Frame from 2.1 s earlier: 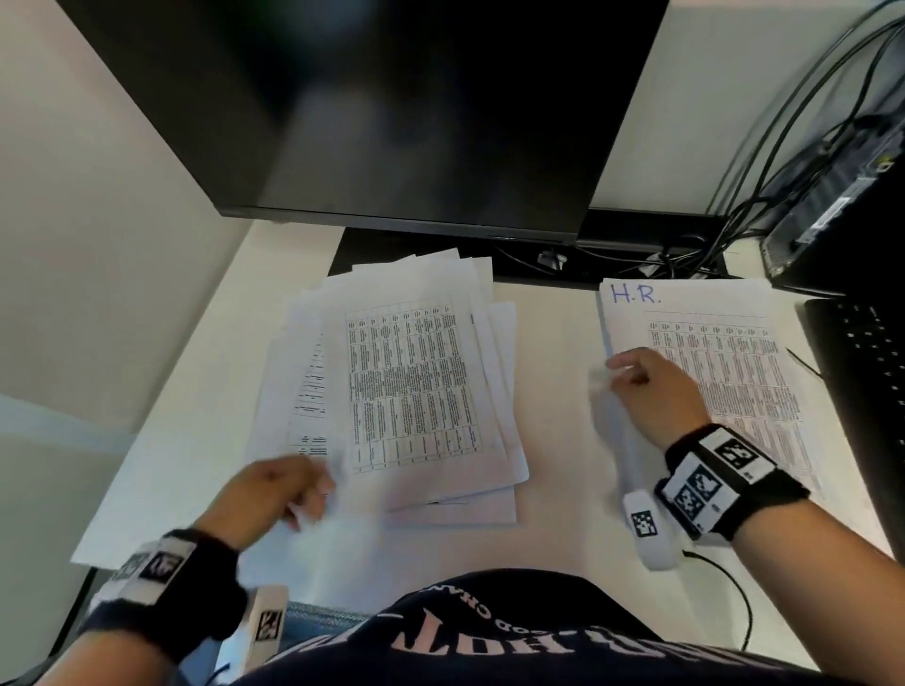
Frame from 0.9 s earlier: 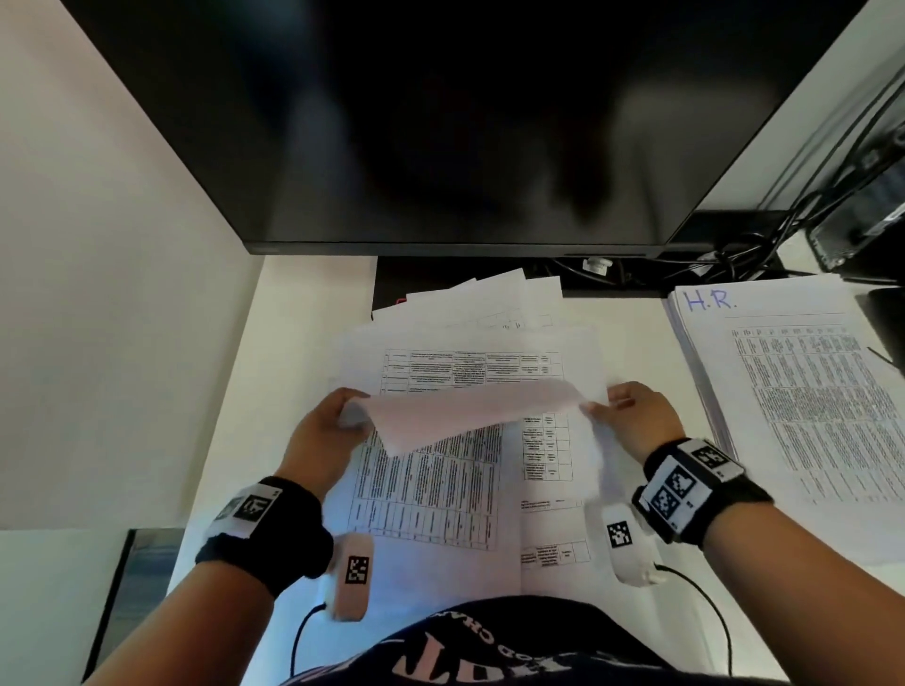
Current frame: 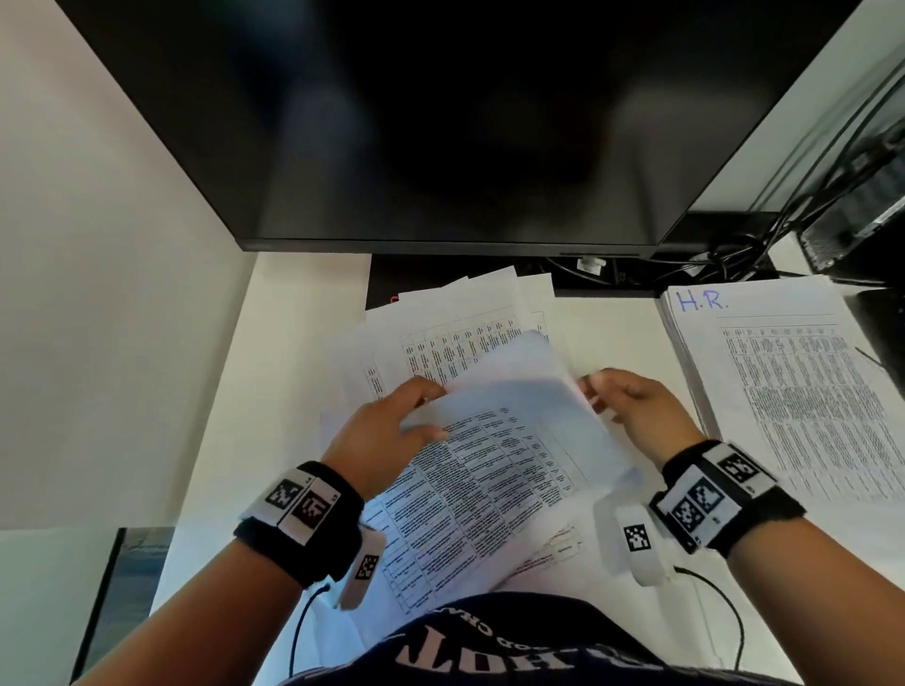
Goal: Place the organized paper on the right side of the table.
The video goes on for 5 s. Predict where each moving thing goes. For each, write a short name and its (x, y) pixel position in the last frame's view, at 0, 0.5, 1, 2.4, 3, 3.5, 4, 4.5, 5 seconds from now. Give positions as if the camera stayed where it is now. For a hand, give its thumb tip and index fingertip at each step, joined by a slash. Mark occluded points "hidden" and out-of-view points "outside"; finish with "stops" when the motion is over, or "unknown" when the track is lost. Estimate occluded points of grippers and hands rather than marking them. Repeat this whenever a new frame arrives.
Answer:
loose pile of printed sheets: (474, 467) (467, 491) (476, 491) (498, 256) (501, 282) (372, 388) (400, 436) (440, 430) (481, 443)
left hand: (449, 427)/(456, 403) (412, 453)/(418, 453) (445, 459)/(441, 436) (360, 299)/(362, 252) (395, 315)/(387, 283) (278, 365)/(275, 350) (320, 429)/(323, 440) (367, 400)/(366, 401) (402, 394)/(365, 363)
right hand: (589, 379)/(577, 395) (575, 435)/(592, 408) (588, 416)/(606, 421) (585, 312)/(583, 276) (585, 315)/(579, 288) (550, 387)/(558, 370) (521, 421)/(549, 389) (549, 377)/(569, 375) (534, 415)/(542, 402)

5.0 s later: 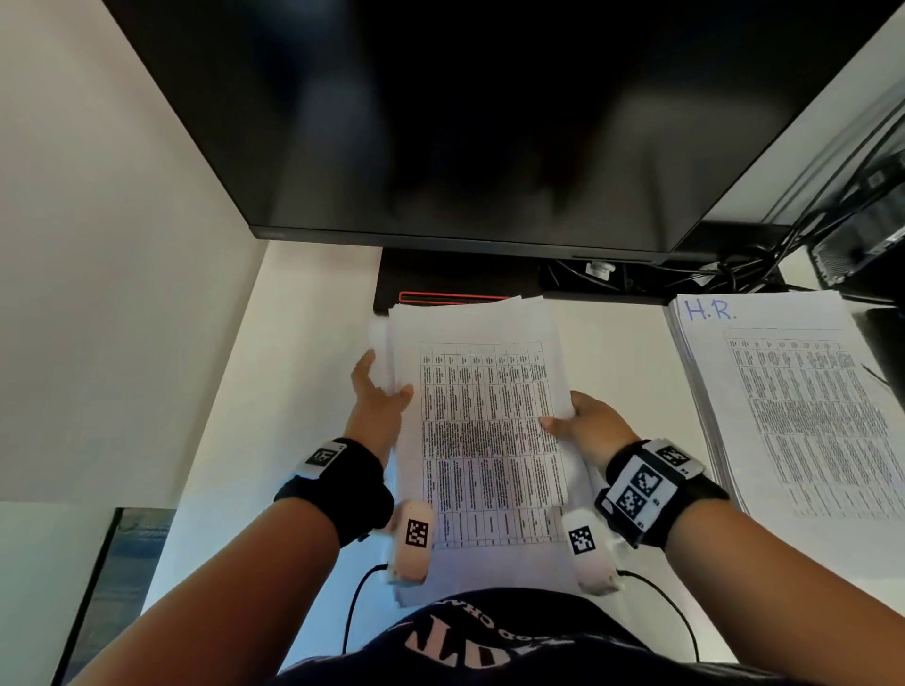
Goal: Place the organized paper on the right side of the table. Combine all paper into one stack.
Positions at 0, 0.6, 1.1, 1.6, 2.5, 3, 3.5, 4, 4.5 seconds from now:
loose pile of printed sheets: (484, 441) (483, 417) (542, 306) (541, 305) (783, 419) (804, 435) (787, 432) (806, 368) (832, 333)
left hand: (407, 389)/(371, 356) (424, 381)/(421, 349) (422, 290)/(400, 242) (420, 296)/(396, 263) (688, 428)/(688, 412) (732, 437)/(698, 384) (719, 413)/(672, 399) (723, 381)/(704, 353) (717, 379)/(685, 333)
right hand: (538, 416)/(546, 403) (557, 372)/(556, 349) (618, 342)/(665, 296) (628, 331)/(652, 297) outside/(882, 417) (903, 441)/(890, 419) (845, 405)/(856, 417) (881, 391)/(872, 361) (885, 393)/outside

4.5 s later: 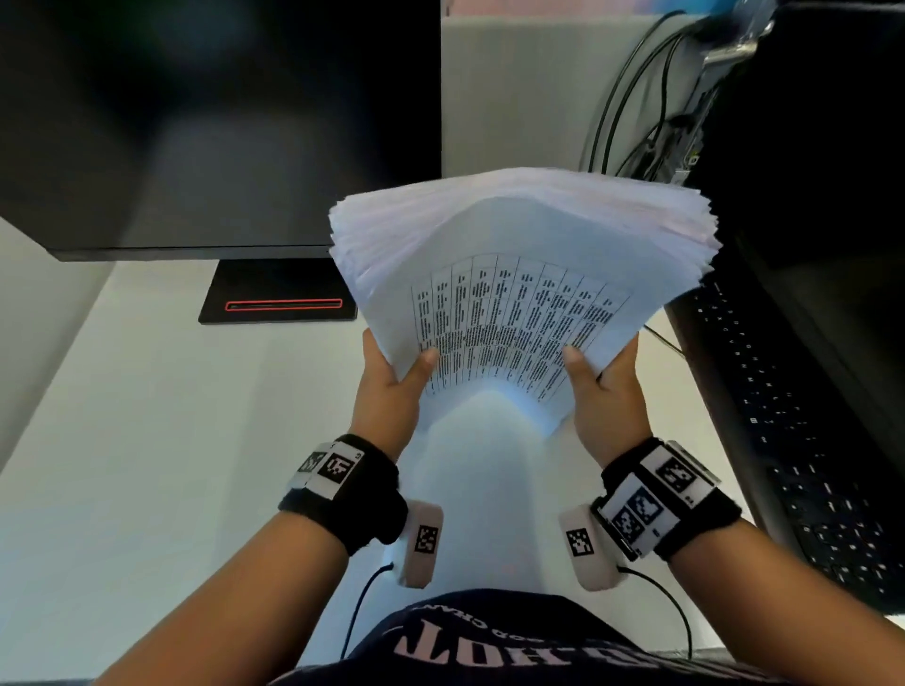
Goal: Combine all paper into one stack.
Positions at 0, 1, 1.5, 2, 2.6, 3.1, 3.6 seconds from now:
loose pile of printed sheets: (512, 297) (385, 292) (323, 346) (317, 393) (337, 387) (486, 432) (569, 410)
left hand: (430, 348)/(402, 310) (258, 335)/(267, 311) (166, 345)/(165, 325) (168, 373)/(170, 373) (233, 362)/(234, 345) (409, 419)/(421, 400) (506, 443)/(515, 400)
right hand: (566, 346)/(598, 301) (503, 357)/(504, 330) (444, 370)/(454, 334) (399, 372)/(390, 330) (379, 331)/(382, 321) (559, 407)/(565, 408) (636, 397)/(645, 401)

